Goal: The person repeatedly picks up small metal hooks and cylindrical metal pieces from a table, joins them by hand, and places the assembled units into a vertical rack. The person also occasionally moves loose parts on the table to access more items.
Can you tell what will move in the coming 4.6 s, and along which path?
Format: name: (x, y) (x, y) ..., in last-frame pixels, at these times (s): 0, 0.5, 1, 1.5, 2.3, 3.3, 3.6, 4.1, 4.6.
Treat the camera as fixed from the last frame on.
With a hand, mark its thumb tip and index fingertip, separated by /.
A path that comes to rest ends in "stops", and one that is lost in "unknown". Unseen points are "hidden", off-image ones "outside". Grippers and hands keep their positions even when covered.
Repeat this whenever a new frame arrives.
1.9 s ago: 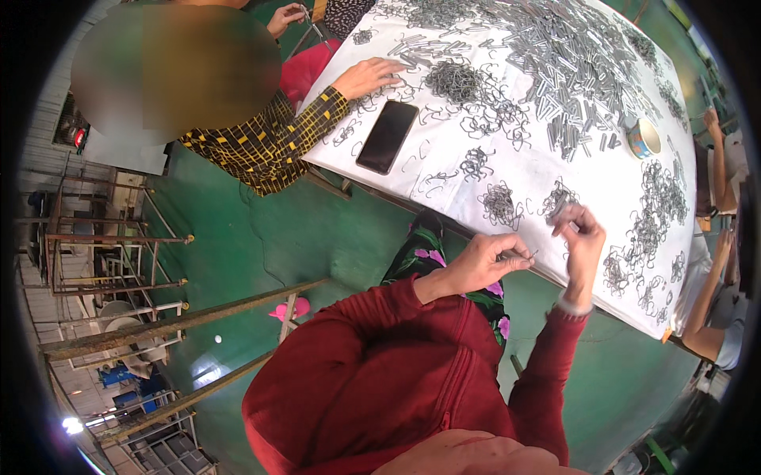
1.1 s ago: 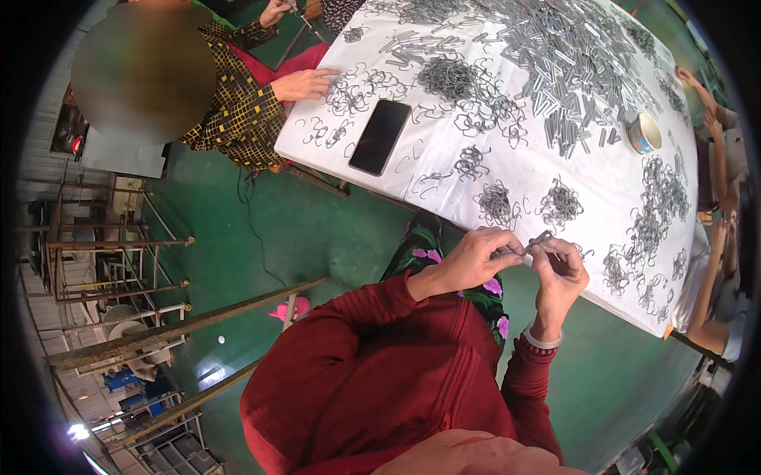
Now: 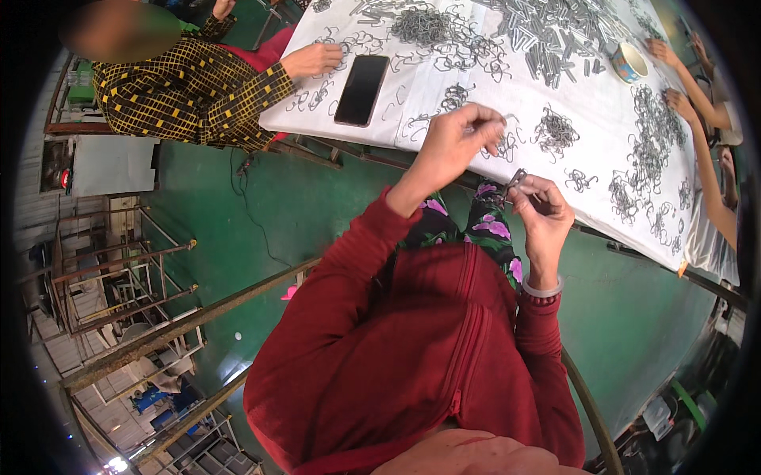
long chain of metal loops and hooks: (502, 195) (508, 181) (510, 190) (499, 187) (509, 215) (506, 212) (524, 203) (525, 209) (531, 206)
oblong metal loop: hidden hidden hidden (567, 82) (595, 101) (574, 110) (553, 177) (554, 191) (555, 191)
small wire hook: (509, 121) (521, 167) (520, 182) (511, 179) (521, 210) hidden hidden hidden hidden
left hand: (498, 128)/(499, 124) (509, 174)/(509, 171) (510, 190)/(510, 185) (502, 189)/(501, 184) (510, 221)/(511, 216) (515, 216)/(515, 209) (522, 210)/(521, 203) (521, 208)/(522, 191) (433, 68)/(429, 64)
right hand: (514, 191)/(521, 180) (508, 195)/(516, 185) (546, 74)/(548, 56) (570, 88)/(565, 73) (603, 95)/(598, 89) (574, 119)/(572, 114) (551, 188)/(564, 162) (553, 201)/(563, 183) (553, 204)/(565, 188)

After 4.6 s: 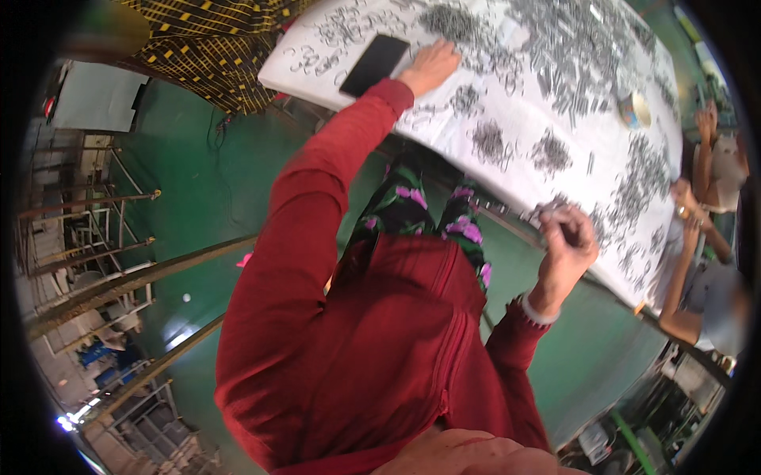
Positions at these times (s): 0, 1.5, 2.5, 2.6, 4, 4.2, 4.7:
long chain of metal loops and hooks: (523, 216) (500, 192) (512, 192) (510, 191) (517, 203) (558, 218) (598, 309)
oblong metal loop: hidden (576, 124) (540, 178) (539, 178) (542, 190) (579, 237) (639, 359)
small wire hook: (454, 47) (515, 183) hidden hidden hidden hidden hidden
small wire hook: hidden hidden hidden hidden (556, 170) (606, 196) (658, 384)
left hand: (451, 65)/(449, 61) (501, 190)/(501, 188) (490, 160)/(497, 141) (478, 111)/(482, 99) (548, 182)/(552, 175) (594, 211)/(601, 202) (622, 282)/(626, 275)
right hand: (545, 219)/(559, 206) (573, 123)/(578, 119) (534, 185)/(546, 181) (532, 188)/(544, 183) (534, 202)/(557, 180) (569, 216)/(589, 204) (649, 382)/(657, 377)

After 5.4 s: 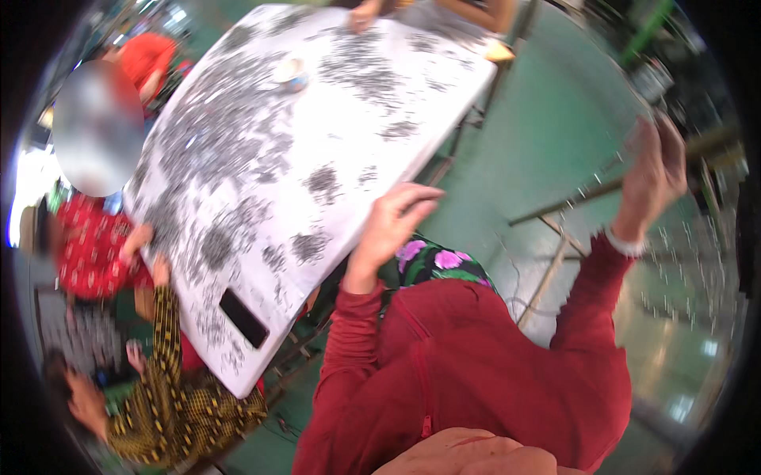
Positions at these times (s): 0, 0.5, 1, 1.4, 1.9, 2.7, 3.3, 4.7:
long chain of metal loops and hooks: (601, 176) (395, 217) (327, 249) (327, 279) (322, 264) (323, 262) (310, 265) (331, 262)
oblong metal loop: hidden hidden hidden (289, 152) (290, 147) (316, 238) (314, 242) (321, 236)
small wire hook: hidden hidden (325, 239) (328, 271) (328, 245) hidden hidden hidden
left hand: (429, 205)/(437, 195) (509, 188)/(498, 163) (329, 251)/(325, 247) (331, 281)/(323, 278) (332, 257)/(326, 246) (330, 257)/(324, 257) (323, 266)/(303, 254) (302, 245)/(304, 237)
right hand: (649, 123)/(655, 113) (496, 178)/(505, 160) (338, 120)/(332, 121) (294, 156)/(284, 144) (290, 152)/(288, 144) (324, 241)/(312, 233) (322, 250)/(310, 240) (330, 239)/(312, 224)

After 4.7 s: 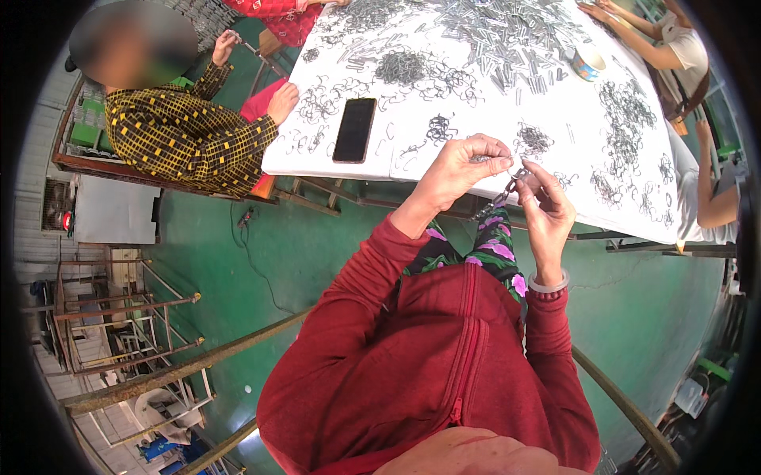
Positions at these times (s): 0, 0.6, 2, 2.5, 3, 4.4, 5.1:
long chain of metal loops and hooks: (499, 198) (573, 217) outside hidden hidden hidden hidden
oblong metal loop: (518, 177) (606, 206) hidden hidden hidden hidden hidden
oblong metal loop: hidden hidden hidden hidden hidden (556, 124) (508, 101)
oblong metal loop: hidden hidden hidden hidden hidden (517, 98) (500, 107)
small wire hook: (517, 157) (634, 187) hidden hidden hidden hidden hidden
left hand: (506, 164)/(511, 162) (592, 152)/(601, 154) (543, 219)/(549, 223) (545, 224)/(553, 225) (545, 248)/(552, 243) (513, 102)/(511, 97) (496, 111)/(489, 110)
right hand: (519, 186)/(526, 164) (619, 205)/(630, 194) unknown

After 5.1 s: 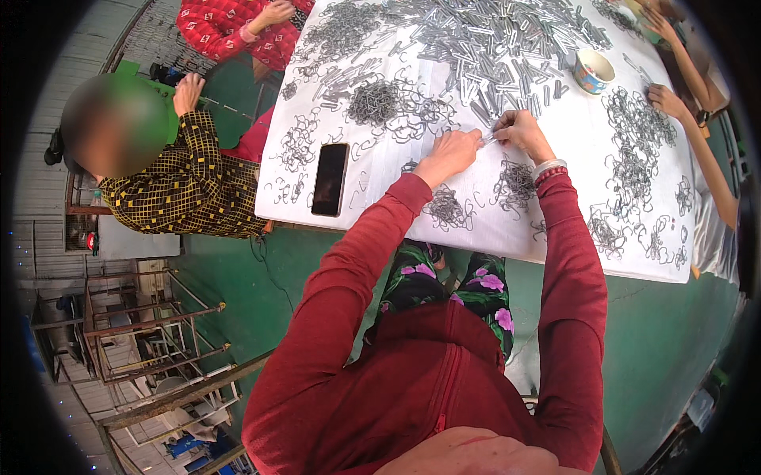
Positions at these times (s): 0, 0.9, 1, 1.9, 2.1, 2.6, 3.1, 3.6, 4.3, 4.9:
oblong metal loop: (497, 128) (499, 131) (498, 131) (565, 270) (545, 256) (558, 260) (487, 239) (478, 243) (438, 242) (446, 240)
oblong metal loop: (485, 140) (487, 138) (487, 139) (489, 149) (489, 149) (489, 149) (489, 149) (493, 142) (497, 133) (471, 219)
small wire hook: hidden hidden hidden hidden hidden (398, 121) (438, 184) (467, 238) (459, 234) (457, 231)
left hand: (481, 144)/(475, 141) (479, 146)/(477, 143) (479, 141)/(475, 140) (469, 134)/(465, 130) (389, 129)/(389, 126) (400, 135)/(399, 134) (432, 178)/(436, 173) (462, 245)/(462, 237) (446, 241)/(451, 234) (454, 245)/(451, 230)
right hand: (498, 134)/(498, 131) (499, 133)/(498, 128) (502, 129)/(502, 123) (565, 275)/(569, 260) (549, 256)/(552, 242) (563, 258)/(569, 243) (492, 241)/(494, 220) (481, 250)/(484, 229) (502, 147)/(498, 144) (475, 225)/(482, 211)

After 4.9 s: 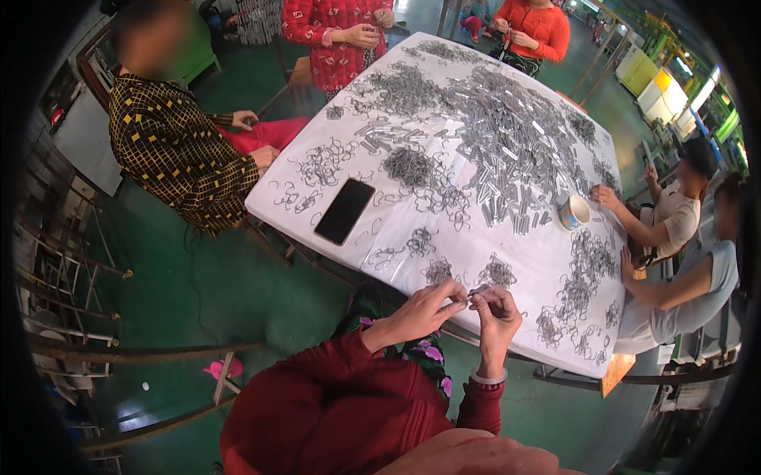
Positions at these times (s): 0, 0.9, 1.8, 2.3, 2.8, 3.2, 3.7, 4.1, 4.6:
oblong metal loop: (479, 291) (491, 319) (481, 334) (482, 330) hidden hidden hidden hidden hidden
oblong metal loop: hidden hidden hidden hidden hidden (526, 222) (517, 258) (499, 322) (495, 319)
small wire hook: hidden hidden (416, 184) (485, 325) (489, 321) (486, 335) (479, 325) (484, 329) (477, 329)
left hand: (460, 306)/(461, 295) (417, 205)/(414, 202) (415, 190)/(413, 190) (476, 332)/(477, 326) (480, 326)/(479, 324) (477, 338)/(478, 335) (471, 331)/(472, 326) (479, 334)/(479, 326) (467, 337)/(472, 322)
right hand: (477, 297)/(485, 288) (487, 324)/(498, 317) (476, 339)/(486, 332) (472, 339)/(493, 320) (520, 311)/(533, 295) (524, 224)/(526, 223) (521, 260)/(520, 246) (504, 320)/(514, 309) (501, 319)/(513, 311)

